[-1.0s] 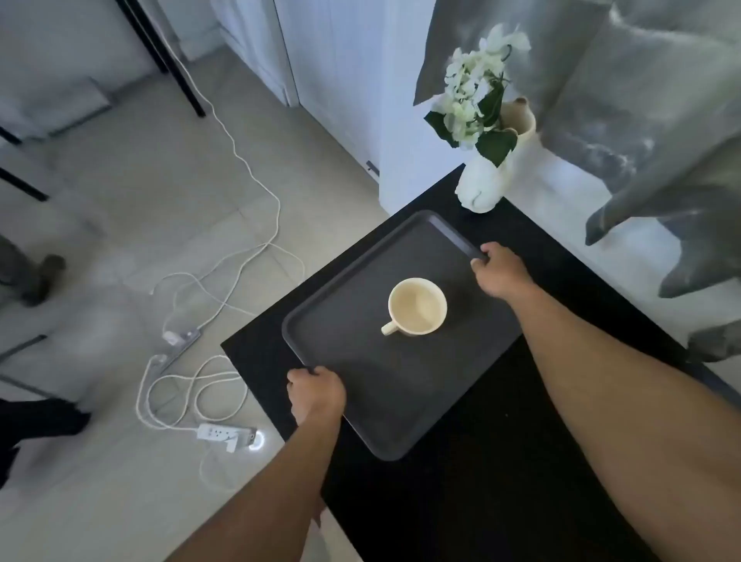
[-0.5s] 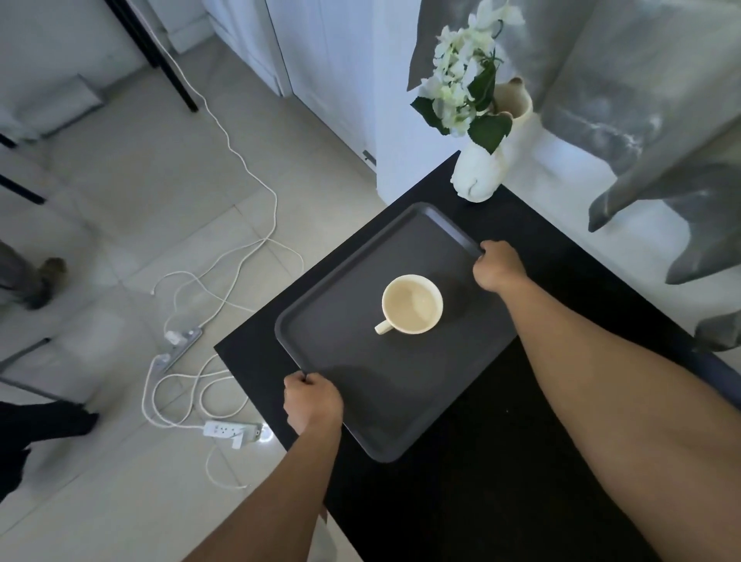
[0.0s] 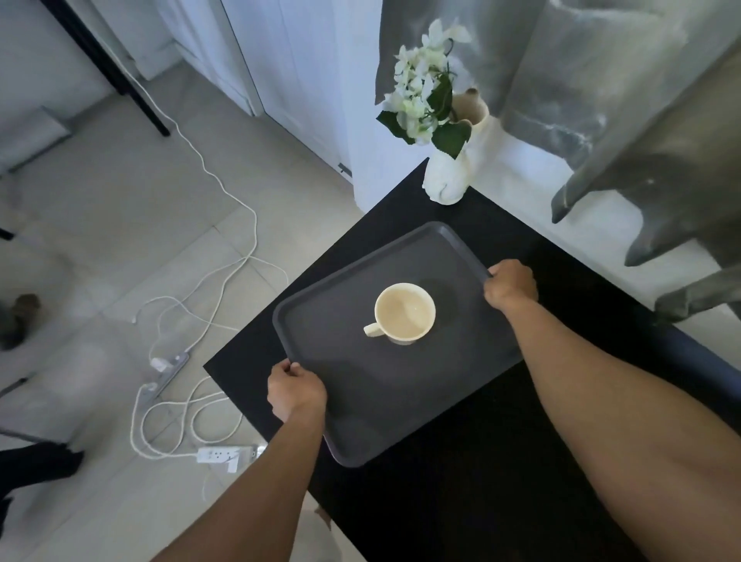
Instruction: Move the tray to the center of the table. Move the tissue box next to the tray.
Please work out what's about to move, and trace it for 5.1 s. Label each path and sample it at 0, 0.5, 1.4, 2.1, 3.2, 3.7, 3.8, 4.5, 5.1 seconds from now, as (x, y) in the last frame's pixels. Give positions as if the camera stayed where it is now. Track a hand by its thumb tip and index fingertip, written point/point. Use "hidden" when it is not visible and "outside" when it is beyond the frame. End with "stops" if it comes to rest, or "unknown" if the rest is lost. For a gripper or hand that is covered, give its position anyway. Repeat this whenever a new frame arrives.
dark gray tray: (397, 342) (441, 341) (516, 328) (520, 321) stops
cream mug: (404, 313) (453, 320) (538, 318) (542, 310) (547, 306) stops
left hand: (290, 368)/(289, 364) (323, 316)/(323, 310) (438, 246)/(444, 237) (450, 239)/(455, 230) (465, 246)/(458, 233) (503, 259)/(501, 259) (512, 263)/(498, 274) (733, 459)/(698, 463) outside
right hand: (490, 286)/(489, 284) (555, 332)/(551, 329) (631, 398)/(619, 407) (630, 396)/(623, 403) (629, 387)/(632, 395) (647, 369)/(627, 386) (649, 379)/(622, 393) outside outside

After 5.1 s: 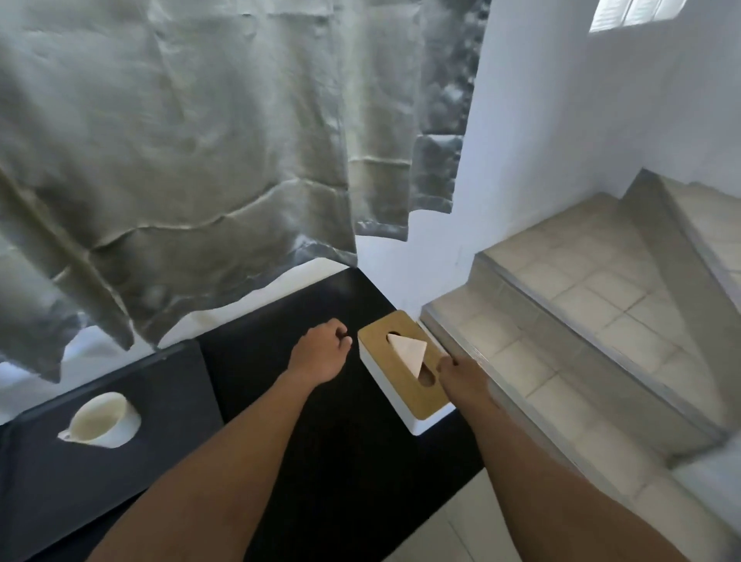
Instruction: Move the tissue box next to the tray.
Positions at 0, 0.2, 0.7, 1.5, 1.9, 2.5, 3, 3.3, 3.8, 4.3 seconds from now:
white tissue box with wooden lid: (405, 370) (406, 370) (407, 375) (398, 387) (383, 391) (335, 361) (301, 341) (295, 330) (293, 318) (291, 314)
left hand: (348, 336)/(346, 330) (373, 338)/(366, 323) (388, 336)/(373, 318) (362, 342)/(354, 358) (344, 360)/(327, 370) (288, 340)/(284, 358) (247, 324)/(248, 343) (240, 312)/(243, 332) (236, 298)/(238, 321) (234, 296)/(233, 316)
right hand: (448, 360)/(441, 375) (462, 380)/(464, 391) (436, 391)/(454, 408) (440, 381)/(455, 391) (424, 374)/(437, 377) (363, 326)/(371, 331) (313, 298)/(324, 301) (304, 287)/(314, 289) (299, 276)/(309, 278) (297, 273)/(307, 275)

